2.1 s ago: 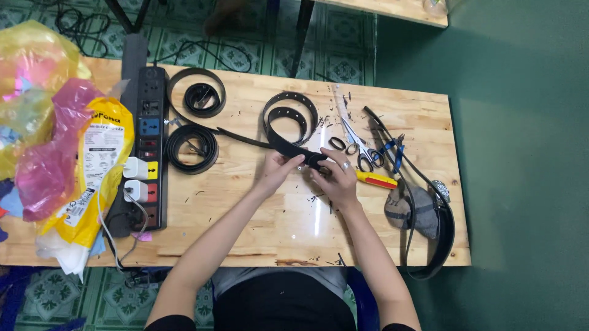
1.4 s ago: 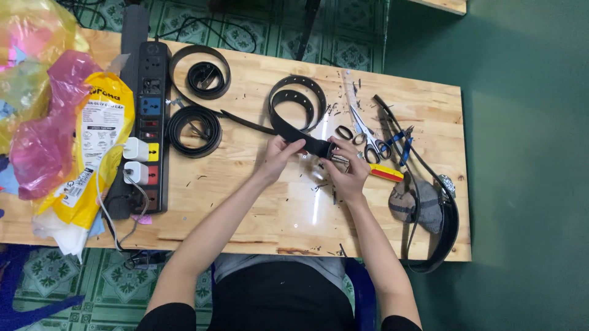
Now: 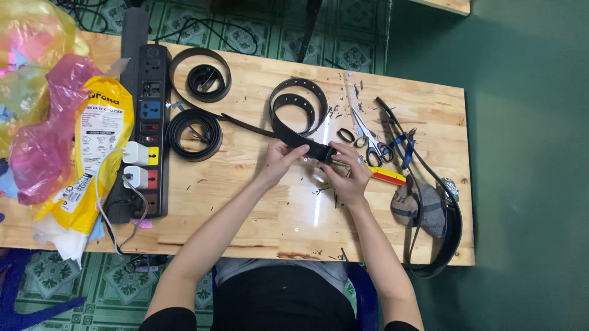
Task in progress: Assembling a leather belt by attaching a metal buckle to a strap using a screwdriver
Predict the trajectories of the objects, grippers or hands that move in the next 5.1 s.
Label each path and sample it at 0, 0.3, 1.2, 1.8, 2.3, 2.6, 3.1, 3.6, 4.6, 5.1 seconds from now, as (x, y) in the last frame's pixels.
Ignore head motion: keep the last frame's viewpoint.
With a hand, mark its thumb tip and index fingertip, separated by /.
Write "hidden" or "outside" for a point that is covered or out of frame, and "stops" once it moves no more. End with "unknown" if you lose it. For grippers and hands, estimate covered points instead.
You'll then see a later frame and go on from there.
metal buckle with black leather tab: (332, 158) (331, 158) (331, 159) (326, 159) stops
left hand: (307, 148)/(307, 146) (307, 148)/(307, 145) (306, 147)/(308, 146) (309, 147)/(310, 146) (308, 148)/(308, 146) (309, 149)/(310, 146) (311, 147)/(311, 144) (310, 148)/(312, 145) (277, 202)/(277, 189) (264, 163)/(252, 154)

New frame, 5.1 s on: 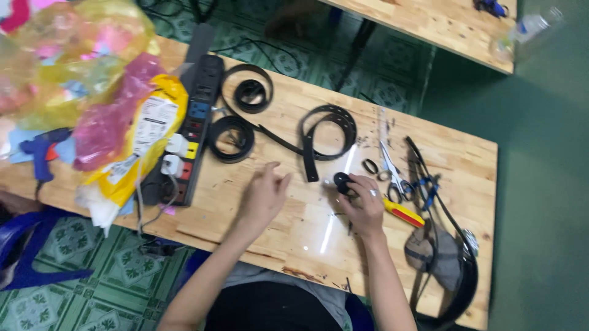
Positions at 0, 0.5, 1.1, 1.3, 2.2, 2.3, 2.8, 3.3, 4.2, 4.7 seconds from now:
black leather strap with punched holes: (307, 145) (311, 141) (316, 137) (316, 136) (308, 144) stops
left hand: (288, 175)/(279, 165) (319, 173)/(296, 149) (331, 167)/(329, 166) (330, 167)/(327, 162) (335, 175)/(333, 167) stops
right hand: (342, 189)/(348, 185) (342, 185)/(348, 181) (348, 182)/(351, 178) (346, 180)/(356, 176) (340, 182)/(348, 185) (339, 182)/(347, 185) (339, 182)/(348, 184) (338, 181)/(348, 184) (336, 182)/(346, 185) (332, 184)/(343, 179)

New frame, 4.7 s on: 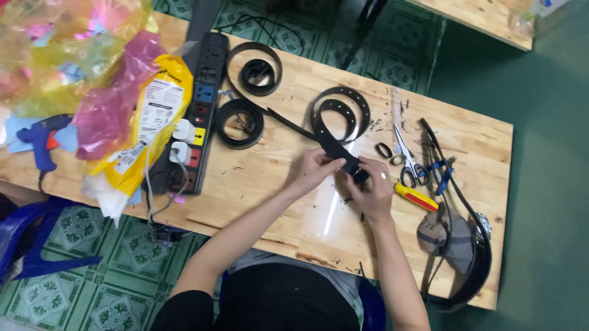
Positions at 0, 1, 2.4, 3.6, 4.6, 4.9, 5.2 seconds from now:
right hand: (347, 171)/(359, 166) (162, 284)/(173, 289) (350, 177)/(373, 152) (352, 174)/(366, 156) (352, 178)/(365, 160) stops

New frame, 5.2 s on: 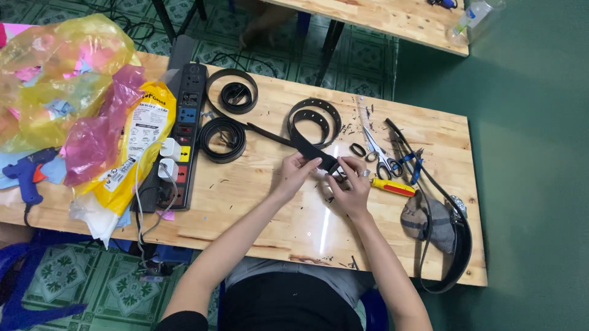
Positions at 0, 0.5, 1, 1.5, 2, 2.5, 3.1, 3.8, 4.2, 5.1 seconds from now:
black leather strap with punched holes: (295, 136) (297, 138) (295, 137) (294, 136) (298, 134) (306, 134) (306, 131) (308, 131) (308, 132) (298, 134)
metal buckle with black leather tab: (338, 172) (341, 171) (341, 168) (342, 169) (349, 164) (333, 172) (326, 176) (327, 178) (327, 178) (332, 180)
small black leather keeper loop: hidden hidden hidden hidden hidden hidden (390, 172) (386, 173) (385, 173) (374, 156)
left hand: (322, 160)/(318, 157) (322, 158)/(319, 156) (320, 156)/(317, 155) (318, 156)/(316, 151) (317, 164)/(300, 134) (327, 169)/(326, 162) (325, 169)/(323, 160) (324, 169)/(326, 160) (325, 169)/(328, 160) (324, 175)/(313, 143)
right hand: (328, 172)/(339, 156) (330, 171)/(341, 165) (332, 169)/(338, 164) (332, 169)/(344, 162) (343, 164)/(354, 158) (331, 174)/(337, 167) (384, 171)/(382, 170) (377, 178)/(379, 174) (378, 174)/(377, 170) (367, 167)/(369, 165)

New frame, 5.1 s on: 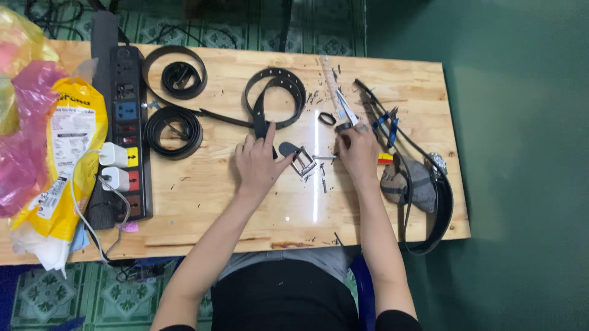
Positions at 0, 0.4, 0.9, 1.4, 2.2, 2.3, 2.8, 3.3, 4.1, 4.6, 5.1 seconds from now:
left hand: (292, 155)/(273, 123) (295, 149)/(295, 141) (304, 158)/(308, 156) (300, 157)/(300, 158) (303, 157)/(300, 154) (303, 157)/(300, 155) (301, 156)/(299, 154) (303, 158)/(300, 155) (305, 160)/(299, 153) (300, 156)/(296, 154) (299, 156)/(297, 154)
right hand: (339, 138)/(341, 135) (340, 142)/(341, 141) (308, 156)/(310, 149) (301, 163)/(304, 155) (302, 155)/(305, 146) stops

